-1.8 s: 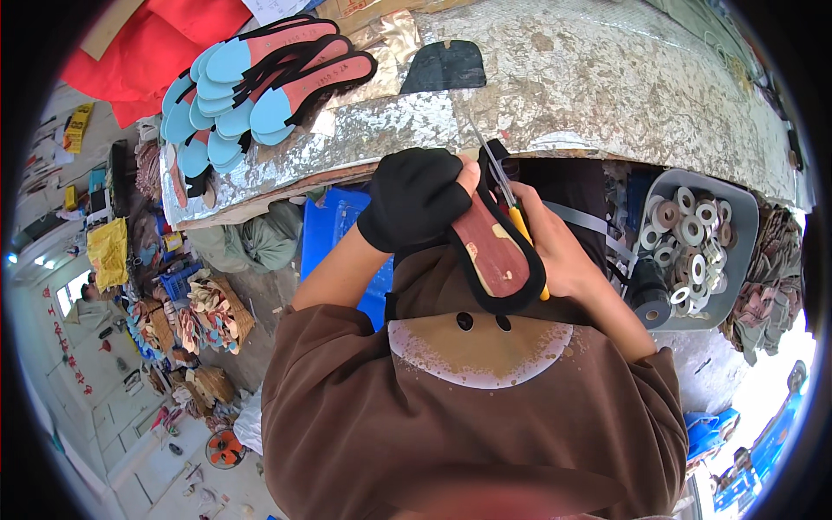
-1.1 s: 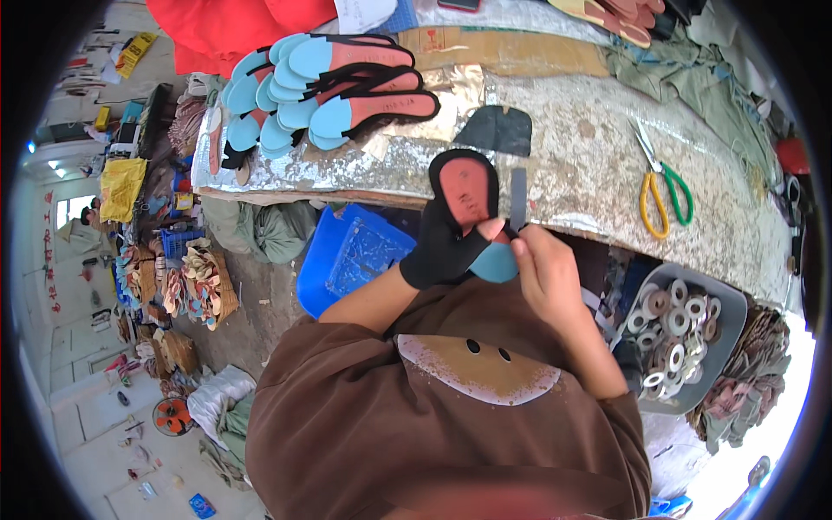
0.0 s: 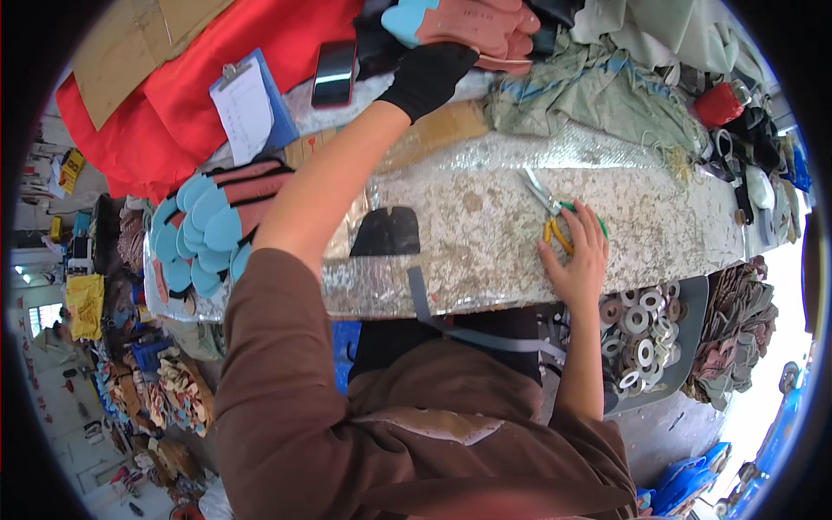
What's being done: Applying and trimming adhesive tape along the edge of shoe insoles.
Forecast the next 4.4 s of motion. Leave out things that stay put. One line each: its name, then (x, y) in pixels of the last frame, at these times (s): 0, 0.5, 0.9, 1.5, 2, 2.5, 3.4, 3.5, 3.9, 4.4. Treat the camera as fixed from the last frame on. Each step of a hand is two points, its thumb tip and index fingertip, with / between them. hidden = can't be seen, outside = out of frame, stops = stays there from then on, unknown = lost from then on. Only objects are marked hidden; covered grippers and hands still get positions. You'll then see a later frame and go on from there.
pink and blue insole: (484, 57) (332, 246) (321, 273) (431, 268) (437, 260) (428, 260) (444, 261) (447, 265) (464, 270) (490, 276)
black and grey tape strip: (435, 325) (435, 325) (403, 356) (311, 465) (462, 332) (461, 338) (479, 351) (480, 351) (506, 354) (536, 358)
left hand: (453, 68)/(467, 57) (312, 253)/(309, 235) (304, 286)/(301, 260) (413, 268)/(417, 254) (409, 250)/(405, 226) (412, 253)/(408, 232) (427, 250)/(435, 245) (430, 252)/(435, 246) (449, 259)/(457, 252) (479, 276)/(466, 262)
right hand: (546, 243)/(568, 211) (440, 264)/(442, 253) (455, 288)/(456, 281) (399, 337)/(405, 330) (427, 236)/(422, 227) (428, 242)/(423, 231) (458, 250)/(466, 243) (466, 258)/(480, 251) (486, 266)/(496, 258) (505, 267)/(528, 265)

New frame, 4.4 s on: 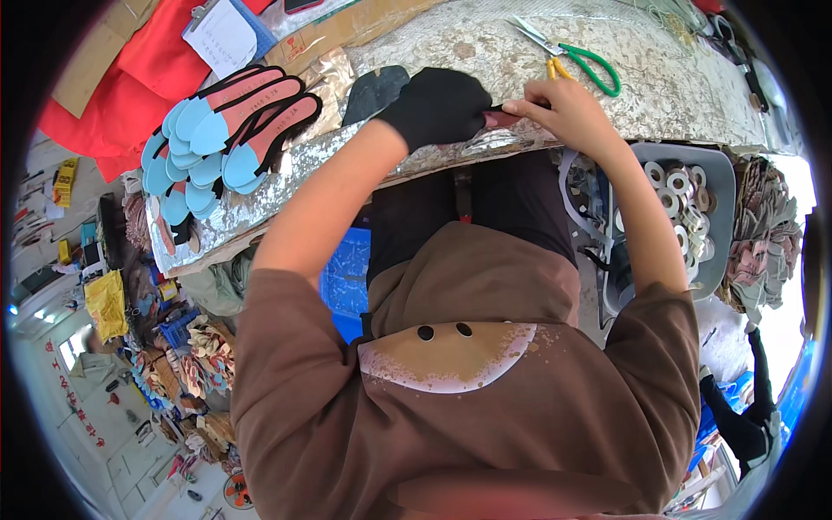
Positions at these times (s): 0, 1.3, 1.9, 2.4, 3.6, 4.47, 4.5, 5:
yellow and green scissors: (562, 55) (562, 55) (562, 55) (562, 55) (484, 170) (534, 61) stops
pink and blue insole: (497, 121) (400, 183) (371, 180) (401, 144) (308, 157) (357, 171) (360, 172) (362, 178)
black and grey tape strip: (566, 182) (445, 182) (447, 166) (470, 154) (407, 181) (418, 140) (422, 137) (435, 139)
left hand: (484, 122)/(468, 112) (393, 137)/(407, 148) (410, 171)/(412, 163) (433, 170)/(441, 141) (312, 143)/(338, 140) (327, 145)/(364, 146) (332, 147)/(368, 148) (338, 156)/(373, 156)
right hand: (510, 107)/(536, 107) (424, 183)/(436, 173) (455, 162)/(448, 158) (448, 165)/(457, 167) (463, 195)/(478, 139) (426, 172)/(412, 159) (429, 168)/(416, 150) (427, 179)/(434, 148)

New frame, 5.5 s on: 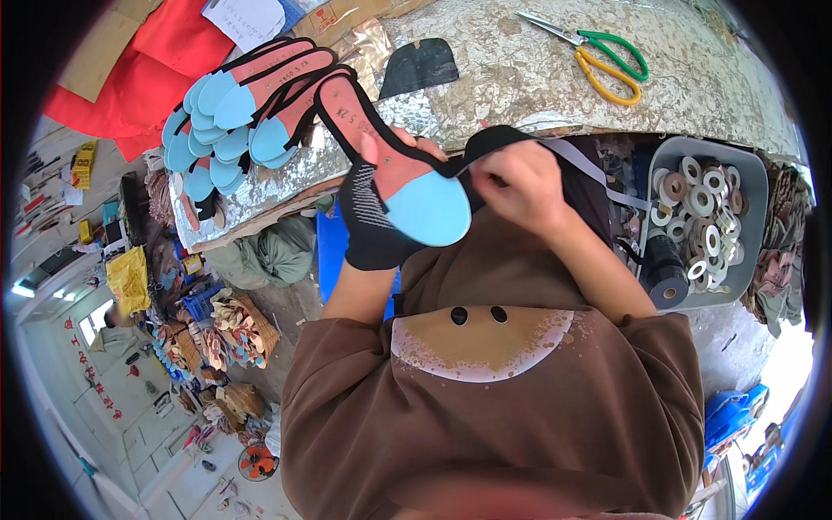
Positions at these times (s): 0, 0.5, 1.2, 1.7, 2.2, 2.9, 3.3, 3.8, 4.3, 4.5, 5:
yellow and green scissors: (584, 44) (584, 44) (584, 44) (584, 44) (584, 44) (584, 44) (584, 44) (504, 187) (475, 211) (477, 210) (572, 29)
pink and blue insole: (390, 162) (382, 262) (444, 304) (362, 263) (343, 210) (379, 159) (301, 189) (331, 143) (418, 255) (411, 261) (390, 170)
black and grey tape strip: (494, 136) (460, 200) (487, 220) (453, 196) (455, 174) (474, 183) (464, 205) (415, 149) (496, 183) (496, 181) (457, 160)
left hand: (351, 138)/(398, 142) (432, 223)/(439, 203) (448, 256)/(459, 242) (423, 229)/(418, 203) (380, 190)/(374, 170) (375, 179)/(427, 186) (289, 187)/(329, 181) (348, 138)/(362, 133) (418, 210)/(424, 186) (418, 211)/(421, 193) (364, 143)/(388, 131)
right hand: (484, 165)/(489, 160) (459, 178)/(464, 183) (501, 211)/(508, 205) (474, 193)/(465, 175) (449, 183)/(432, 163) (489, 167)/(485, 161) (618, 80)/(607, 49) (513, 214)/(505, 140) (462, 240)/(462, 196) (468, 247)/(468, 207) (529, 108)/(531, 92)

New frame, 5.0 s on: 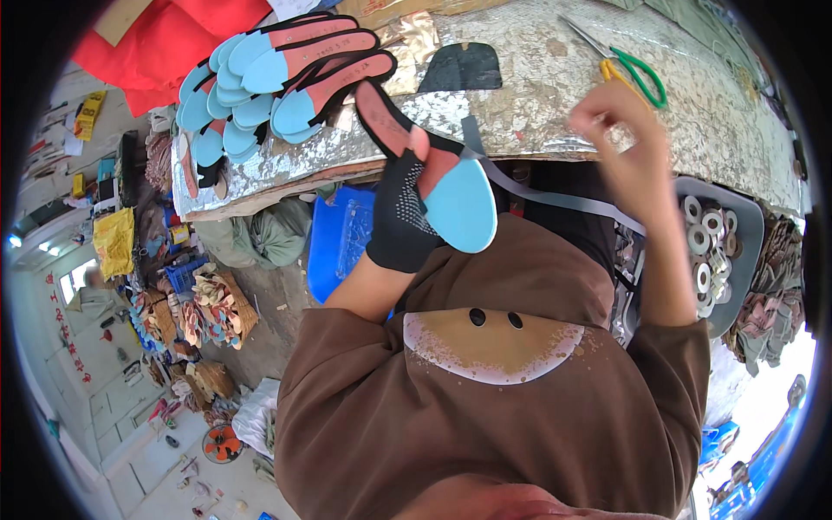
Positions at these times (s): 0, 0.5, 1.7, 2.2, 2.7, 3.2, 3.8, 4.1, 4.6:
pink and blue insole: (426, 162) (476, 177) (432, 285) (483, 344) (475, 355) (434, 175) (475, 161) (331, 94) (300, 77)
left hand: (405, 131)/(431, 123) (465, 145)/(482, 161) (487, 250)/(502, 221) (501, 293)/(511, 286) (510, 298)/(516, 285) (486, 191)/(489, 178) (432, 130)/(477, 128) (397, 74)/(375, 67) (427, 136)/(409, 89)
right hand: (576, 130)/(579, 114) (517, 183)/(524, 181) (525, 223)/(517, 223) (540, 257)/(535, 248) (519, 231)/(522, 219) (520, 210)/(533, 210) (519, 185)/(531, 193) (566, 134)/(571, 127) (648, 59)/(655, 36)

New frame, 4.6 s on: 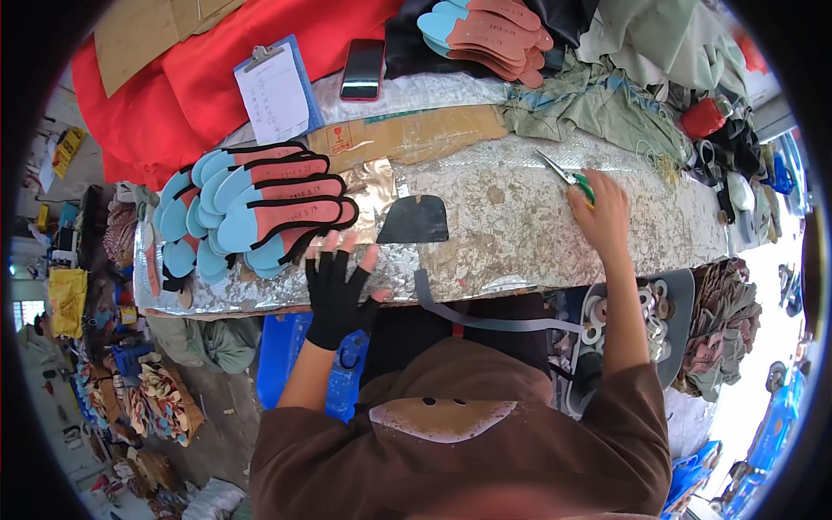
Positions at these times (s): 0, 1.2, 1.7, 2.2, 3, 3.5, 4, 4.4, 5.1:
pink and blue insole: hidden (445, 291) (359, 295) (323, 260) (436, 258) (445, 255) (441, 255) (452, 261) (475, 258)
pink and blue insole: hidden (450, 272) (482, 163) (494, 162) stops
black and grey tape strip: (449, 315) (449, 315) (449, 315) (448, 343) (489, 327) (491, 315) (490, 323) (507, 314) (533, 327)
left hand: (385, 284)/(371, 242) (442, 303)/(428, 226) (340, 284)/(337, 236) (286, 269)/(275, 239) (409, 258)/(412, 244) (424, 250)/(417, 224) (427, 248)/(423, 227) (426, 253)/(424, 247) (453, 249)/(461, 243)
right hand: (574, 191)/(582, 167) (470, 308)/(456, 253) (503, 193)/(501, 170) (425, 289)/(442, 281) (445, 233)/(439, 213) (442, 236)/(433, 227) (439, 238)/(436, 227) (462, 244)/(465, 239) (487, 248)/(495, 240)

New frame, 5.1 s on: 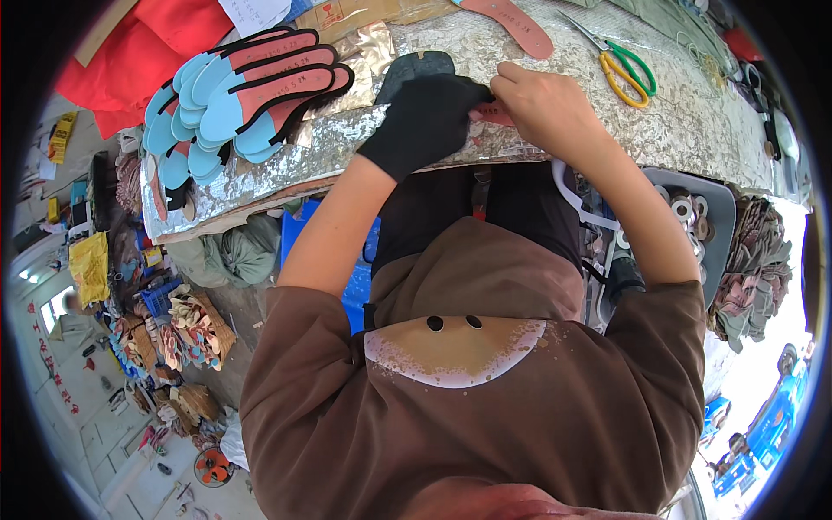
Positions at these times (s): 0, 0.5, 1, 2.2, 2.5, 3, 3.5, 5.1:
yellow and green scissors: (610, 51) (610, 51) (610, 51) (610, 51) (610, 51) (610, 51) (610, 51) (513, 205)
pink and blue insole: (489, 114) (499, 115) (488, 152) (434, 176) (434, 160) (430, 157) (426, 222) (373, 201)
black and grey tape strip: (562, 179) (589, 170) (553, 139) (459, 180) (523, 179) (497, 151) (481, 251) (463, 166)
left hand: (462, 105)/(471, 99) (492, 114)/(491, 103) (491, 159)/(460, 147) (434, 131)/(444, 136) (462, 164)/(463, 153) (465, 157)/(455, 142) (404, 240)/(437, 227) (408, 185)/(404, 166)
right hand: (502, 102)/(511, 93) (536, 110)/(545, 102) (555, 133)/(570, 152) (461, 187)/(482, 181) (477, 169)/(481, 158) (477, 159)/(490, 161) (495, 235)/(499, 231) (505, 239)/(506, 199)

